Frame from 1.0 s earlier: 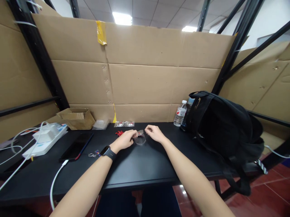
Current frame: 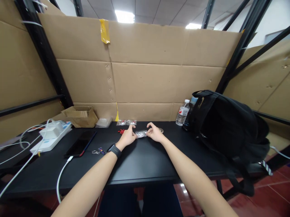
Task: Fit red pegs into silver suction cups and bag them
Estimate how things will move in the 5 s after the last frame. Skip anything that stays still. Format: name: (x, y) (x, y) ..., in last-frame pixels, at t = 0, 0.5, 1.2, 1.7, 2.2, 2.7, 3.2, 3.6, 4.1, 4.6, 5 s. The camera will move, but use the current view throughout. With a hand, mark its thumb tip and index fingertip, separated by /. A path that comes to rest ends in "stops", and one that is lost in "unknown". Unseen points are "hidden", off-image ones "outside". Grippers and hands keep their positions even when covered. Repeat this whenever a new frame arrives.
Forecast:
clear bag of suction cups: (141, 134) (141, 135) (142, 138) (143, 130) (140, 123) stops
silver suction cup: (161, 131) (161, 131) (161, 131) (161, 131) (161, 131) (160, 130) (159, 129) (143, 129) stops
left hand: (135, 136)/(136, 129) (139, 138)/(139, 137) (137, 137)/(140, 133) (124, 129)/(128, 127) (126, 133)/(127, 132) (129, 129)/(130, 131) (139, 133)/(139, 135) (140, 131)/(140, 130) stops
right hand: (147, 134)/(146, 129) (146, 137)/(143, 135) (145, 139)/(142, 134) (146, 133)/(143, 132) (144, 128)/(139, 123) (160, 134)/(159, 127) (158, 133)/(158, 129) (142, 135)/(142, 128) (140, 135)/(140, 126) (139, 135)/(143, 130) (141, 132)/(142, 131)

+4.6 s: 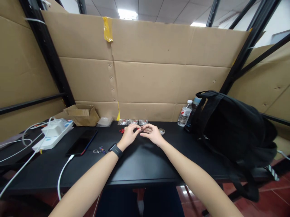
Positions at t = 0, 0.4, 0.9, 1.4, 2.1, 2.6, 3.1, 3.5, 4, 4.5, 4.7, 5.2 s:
silver suction cup: (142, 129) (142, 130) (143, 131) (142, 136) (143, 139) stops
red peg: (140, 129) (141, 129) (143, 130) (143, 134) (142, 136) (142, 136) (142, 136) (142, 136) (142, 136) (142, 136) (142, 136) hidden
silver suction cup: (162, 131) (162, 131) (162, 131) (162, 131) (161, 131) (161, 130) (160, 131) (161, 131) (160, 131) (156, 129) (148, 129) (141, 129)
red peg: hidden hidden hidden hidden hidden hidden hidden (133, 134) (134, 135) (137, 130) stops
left hand: (141, 130)/(141, 131) (141, 129)/(142, 130) (141, 130)/(143, 129) (144, 140)/(143, 135) (124, 130)/(127, 128) (127, 133)/(128, 132) (129, 133)/(130, 133) (131, 135)/(134, 133) (134, 135)/(134, 136) (138, 130)/(138, 128) (139, 131)/(140, 130) (140, 129)/(141, 130)
right hand: (141, 135)/(144, 130) (143, 132)/(143, 131) (144, 132)/(145, 134) (145, 134)/(145, 136) (156, 130)/(155, 130) (160, 135)/(159, 131) (162, 134)/(159, 131) (162, 134)/(159, 132) (162, 134)/(159, 131) (156, 133)/(153, 128) (148, 133)/(147, 126) (141, 135)/(142, 126)

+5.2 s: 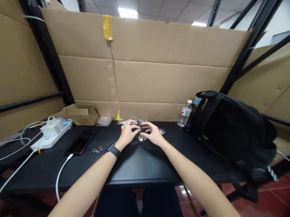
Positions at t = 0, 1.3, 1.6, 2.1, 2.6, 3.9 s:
silver suction cup: (142, 138) (142, 138) (142, 138) (143, 138) (144, 137) (143, 130)
red peg: hidden hidden hidden (143, 136) hidden (146, 130)
silver suction cup: (141, 128) (142, 131) (139, 134) (135, 138) (137, 136) (141, 130)
left hand: (140, 129)/(140, 130) (142, 132)/(143, 131) (140, 133)/(140, 134) (133, 135)/(134, 138) (135, 134)/(137, 137) (142, 130)/(141, 130)
right hand: (141, 134)/(142, 125) (143, 132)/(144, 134) (142, 133)/(141, 132) (145, 137)/(143, 139) (147, 136)/(145, 139) (140, 135)/(141, 125)

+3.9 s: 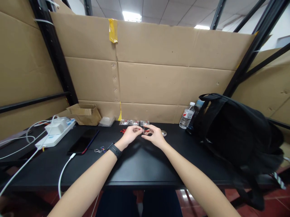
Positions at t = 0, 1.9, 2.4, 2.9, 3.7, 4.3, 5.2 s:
silver suction cup: (145, 131) (147, 130) (147, 130) (147, 130) (153, 126) (153, 130) (155, 137)
red peg: (148, 131) (150, 131) (150, 131) (150, 131) (156, 127) (155, 130) (156, 138)
silver suction cup: (143, 131) (146, 130) (146, 130) (146, 130) (152, 126) (152, 130) (154, 137)
red peg: (141, 130) (144, 130) (144, 130) (143, 130) (150, 126) hidden hidden
small clear plastic bag: hidden (108, 121) (109, 122) (109, 120) (144, 125) (149, 135) (148, 135)
right hand: (142, 137)/(143, 126) (144, 136)/(146, 127) (144, 136)/(146, 127) (144, 136)/(146, 127) (150, 130)/(152, 123) (151, 135)/(151, 129) (155, 145)/(156, 140)

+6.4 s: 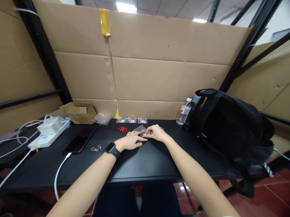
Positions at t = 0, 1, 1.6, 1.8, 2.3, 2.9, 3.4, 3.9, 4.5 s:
silver suction cup: (144, 133) (144, 133) (143, 130) (144, 131) (143, 133) (144, 133) (142, 135) (148, 126) (152, 121)
silver suction cup: (143, 133) (142, 133) (142, 130) (143, 131) (142, 133) (142, 133) (141, 135) (147, 126) (151, 121)
small clear plastic bag: (141, 131) (143, 134) (142, 130) (143, 131) (143, 133) (143, 133) (141, 135) (147, 126) (152, 121)
left hand: (141, 145)/(147, 141) (133, 135)/(139, 133) (138, 133)/(137, 128) (138, 134)/(137, 127) (138, 135)/(139, 134) (138, 133)/(138, 135) (139, 134)/(137, 136) (137, 132)/(137, 135) (121, 127)/(124, 126)
right hand: (146, 136)/(147, 135) (148, 134)/(147, 130) (148, 130)/(148, 132) (148, 131)/(149, 134) (148, 135)/(142, 132) (147, 130)/(144, 130) (144, 138)/(141, 134) (152, 127)/(150, 126) (155, 128)/(154, 123)

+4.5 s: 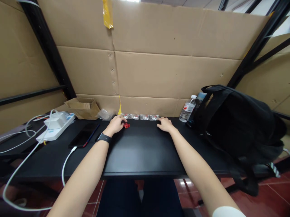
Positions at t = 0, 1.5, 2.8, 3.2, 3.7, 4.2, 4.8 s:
silver suction cup: hidden (151, 125) (144, 124) (143, 125) (143, 125) (145, 128) (146, 134)
red peg: hidden (136, 127) (142, 124) (142, 125) (142, 125) (145, 127) (147, 132)
left hand: (124, 124)/(127, 122) (135, 126)/(135, 128) (142, 125)/(143, 126) (142, 125)/(143, 126) (141, 125)/(143, 124) (142, 127)/(145, 129) (132, 123)/(134, 122)
right hand: (158, 125)/(157, 120) (150, 131)/(148, 123) (143, 130)/(146, 122) (144, 128)/(145, 125) (145, 126)/(145, 127) (147, 127)/(146, 129) (148, 125)/(147, 125)

